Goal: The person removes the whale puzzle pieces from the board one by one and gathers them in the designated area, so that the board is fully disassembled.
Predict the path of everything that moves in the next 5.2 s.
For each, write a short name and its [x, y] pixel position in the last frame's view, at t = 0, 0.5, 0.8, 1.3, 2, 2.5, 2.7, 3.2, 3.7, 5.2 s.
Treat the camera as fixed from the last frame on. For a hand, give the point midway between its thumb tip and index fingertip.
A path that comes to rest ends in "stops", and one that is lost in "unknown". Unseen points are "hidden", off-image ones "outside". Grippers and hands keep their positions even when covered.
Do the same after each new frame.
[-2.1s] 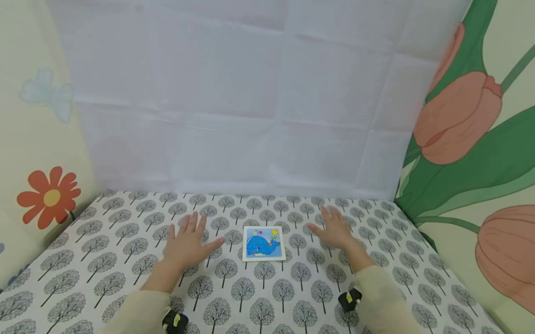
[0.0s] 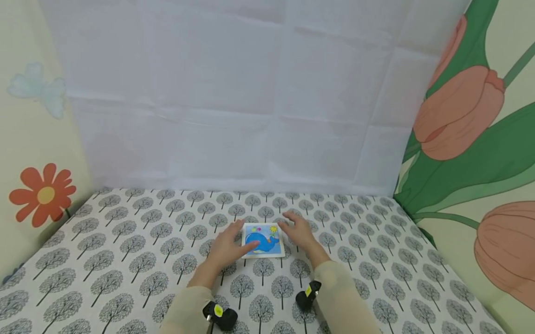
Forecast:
left hand: [235, 229] [242, 230] [244, 233] [246, 236] stops
right hand: [264, 216] [259, 221] stops

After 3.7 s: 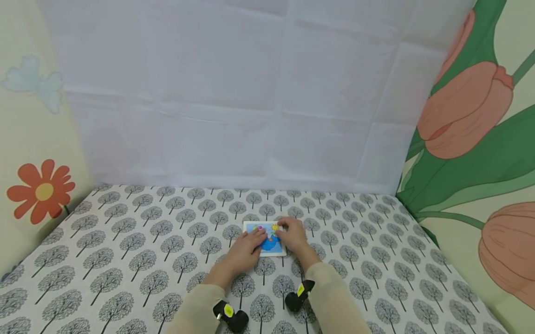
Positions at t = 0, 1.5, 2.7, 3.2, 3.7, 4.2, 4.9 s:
puzzle piece with yellow sun: [274, 228] [274, 226] [280, 223] [285, 220] [301, 219] [317, 218] [338, 221]
right hand: [260, 226] [261, 222] [266, 219] [272, 217] [288, 214] [303, 214] [323, 217]

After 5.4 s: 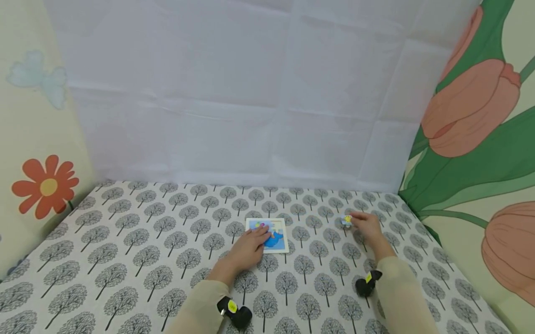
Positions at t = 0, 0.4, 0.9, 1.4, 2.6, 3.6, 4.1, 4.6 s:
right hand: [332, 215] [336, 215] [337, 217] [336, 217] [338, 216] [325, 213] [305, 211] [284, 211]

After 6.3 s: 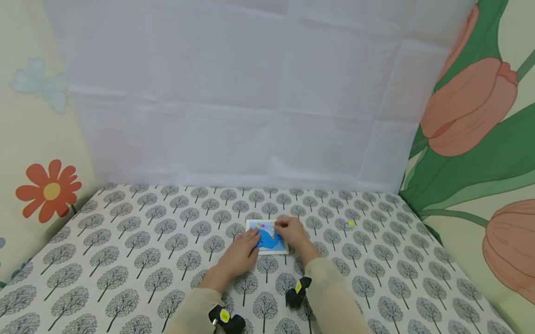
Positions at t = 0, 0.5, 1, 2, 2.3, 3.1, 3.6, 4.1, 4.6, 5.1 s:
light blue puzzle piece with pink spot: [265, 226] [265, 226] [265, 226] [265, 224] [265, 225] [267, 222] [270, 219] [283, 214] [299, 208] [313, 206]
right hand: [258, 223] [257, 224] [256, 224] [256, 223] [256, 223] [258, 220] [261, 217] [273, 211] [289, 206] [302, 205]

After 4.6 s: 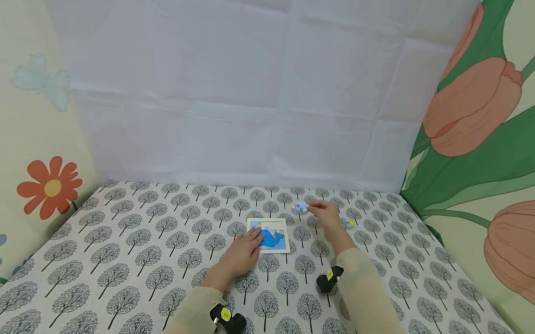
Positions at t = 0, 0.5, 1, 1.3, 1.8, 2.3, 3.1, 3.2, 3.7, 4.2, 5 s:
light blue puzzle piece with pink spot: [300, 207] [314, 205] [326, 204] [331, 203] [335, 211] [335, 217] stops
right hand: [290, 205] [303, 204] [315, 202] [321, 202] [324, 208] [325, 214] [324, 217] [324, 218] [324, 218] [325, 217] [325, 213]

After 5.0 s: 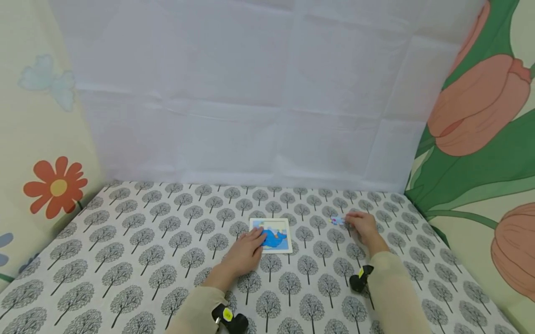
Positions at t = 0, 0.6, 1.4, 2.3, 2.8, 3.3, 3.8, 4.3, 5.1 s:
right hand: [328, 214] [319, 211] [280, 211] [252, 215] [248, 219] stops

